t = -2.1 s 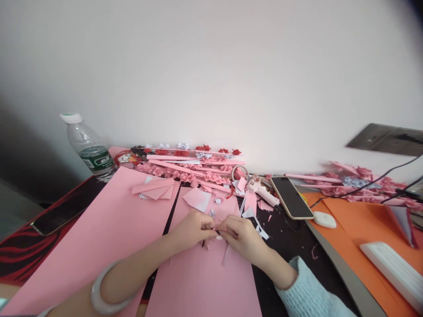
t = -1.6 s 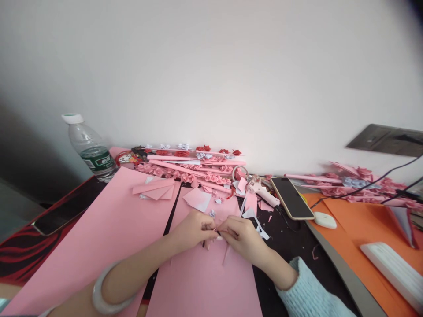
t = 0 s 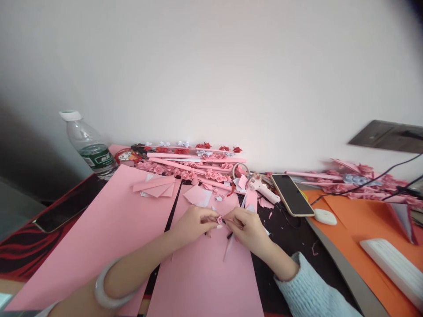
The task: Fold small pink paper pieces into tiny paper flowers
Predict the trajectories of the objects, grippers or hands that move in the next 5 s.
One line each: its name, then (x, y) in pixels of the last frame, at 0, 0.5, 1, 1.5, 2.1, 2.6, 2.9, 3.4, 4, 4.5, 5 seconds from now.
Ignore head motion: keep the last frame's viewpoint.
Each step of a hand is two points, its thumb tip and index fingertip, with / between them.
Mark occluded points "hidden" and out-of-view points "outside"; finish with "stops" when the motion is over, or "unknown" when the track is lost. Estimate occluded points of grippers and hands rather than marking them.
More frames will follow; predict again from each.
left hand: (220, 226)/(222, 225) (219, 226)/(222, 226) (219, 225)/(222, 226) (219, 224)/(221, 226) (219, 225)/(221, 227) (219, 224)/(221, 228) (220, 223)/(219, 229) (219, 225)/(222, 226) (220, 217)/(222, 215) (221, 219)/(224, 210) (220, 220)/(219, 211)
right hand: (228, 220)/(224, 221) (227, 219)/(224, 221) (226, 219)/(224, 222) (227, 220)/(224, 222) (228, 220)/(224, 222) (227, 219)/(223, 221) (227, 220)/(223, 222) (228, 220)/(224, 221) (230, 218)/(221, 212) (234, 213)/(227, 210) (233, 214)/(225, 211)

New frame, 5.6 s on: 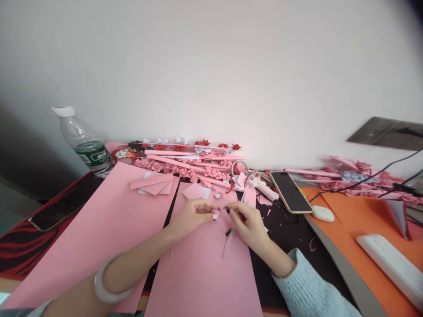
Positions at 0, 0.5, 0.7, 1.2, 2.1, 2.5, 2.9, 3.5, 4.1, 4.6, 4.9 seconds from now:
small pink paper flower: (216, 212) (216, 212) (216, 213) (220, 217) (220, 217) (220, 221) (219, 222) (218, 223) stops
left hand: (218, 217)/(218, 211) (217, 217)/(220, 209) (218, 219)/(219, 208) (221, 227)/(223, 213) (223, 223)/(225, 215) (225, 227)/(224, 225) (225, 230)/(221, 225) (224, 231)/(220, 227) (223, 231)/(220, 230) stops
right hand: (233, 211)/(225, 209) (233, 209)/(226, 208) (231, 213)/(224, 209) (225, 216)/(224, 218) (225, 214)/(228, 218) (222, 218)/(226, 225) (222, 219)/(224, 222) (221, 222)/(227, 225) (219, 223)/(225, 227) stops

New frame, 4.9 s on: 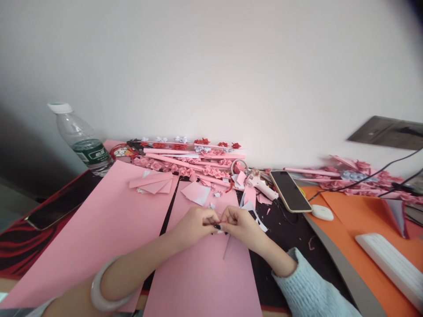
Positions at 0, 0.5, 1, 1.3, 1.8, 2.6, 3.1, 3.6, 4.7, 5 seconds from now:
small pink paper flower: (218, 225) (218, 215) (219, 219) (218, 218) (220, 222) (218, 221) (218, 221) (219, 219) (219, 222) (219, 214)
left hand: (220, 230)/(216, 230) (221, 220)/(219, 217) (225, 225)/(217, 220) (224, 222)/(217, 222) (227, 227)/(221, 226) (220, 225)/(218, 226) (217, 223)/(217, 227) (221, 225)/(215, 224) (221, 226)/(215, 228) (223, 219)/(218, 217)
right hand: (220, 225)/(225, 225) (227, 209)/(229, 216) (222, 216)/(224, 219) (222, 215)/(225, 218) (221, 218)/(226, 224) (221, 219)/(224, 222) (220, 220)/(224, 223) (220, 214)/(226, 220) (217, 220)/(225, 222) (228, 204)/(229, 215)

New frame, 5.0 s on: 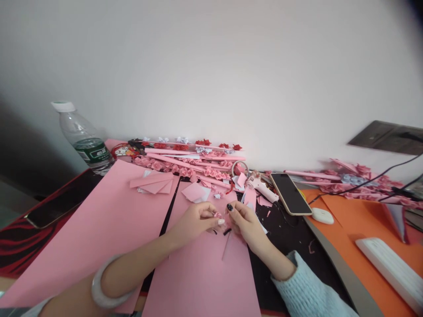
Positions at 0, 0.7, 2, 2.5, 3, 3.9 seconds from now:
left hand: (224, 220)/(218, 218) (221, 217)/(217, 215) (221, 226)/(219, 223) (221, 227)/(219, 228) (220, 227)/(219, 226) (219, 227)/(214, 232)
right hand: (229, 206)/(230, 216) (227, 211)/(225, 218) (221, 218)/(223, 219) (220, 220)/(224, 225) stops

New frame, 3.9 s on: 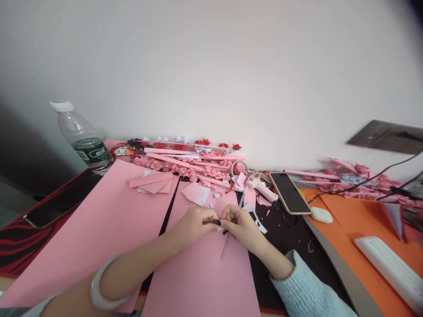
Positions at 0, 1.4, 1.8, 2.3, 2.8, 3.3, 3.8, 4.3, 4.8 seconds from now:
small pink paper flower: (219, 223) (217, 211) (217, 216) (218, 216) (218, 220) stops
left hand: (219, 226)/(214, 231) (221, 215)/(217, 212) (220, 222)/(218, 217) (221, 222)/(218, 219) (224, 224)/(219, 222) (222, 227)/(218, 226) (220, 227)/(217, 229) stops
right hand: (217, 220)/(224, 222) (225, 211)/(224, 213) (221, 216)/(223, 217) (223, 214)/(225, 216) (223, 217)/(225, 221) (221, 220)/(225, 226) (220, 222)/(223, 226) (219, 223)/(223, 226) (220, 219)/(224, 223)

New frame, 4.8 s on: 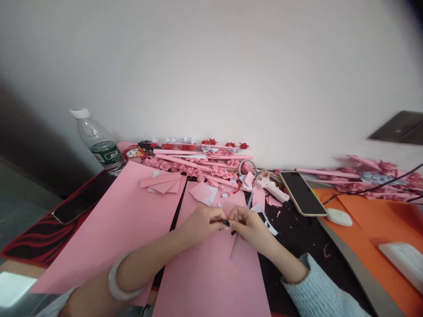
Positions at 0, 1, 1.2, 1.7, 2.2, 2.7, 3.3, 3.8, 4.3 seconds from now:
small pink paper flower: (226, 223) (226, 218) (227, 219) (226, 222) (226, 221) (226, 221) (226, 213) (224, 204) (232, 206)
left hand: (227, 225)/(225, 227) (233, 223)/(228, 218) (232, 225)/(229, 222) (229, 227)/(230, 224) (226, 225)/(229, 223) (226, 224)/(229, 225) (229, 215)/(228, 215) (216, 196)/(222, 202) (221, 200)/(231, 203)
right hand: (227, 219)/(232, 223) (231, 215)/(232, 215) (232, 214)/(233, 216) (229, 219)/(234, 224) (229, 219)/(234, 223) (228, 218)/(234, 222) (232, 211)/(233, 213) (246, 199)/(246, 205) (235, 210)/(230, 202)

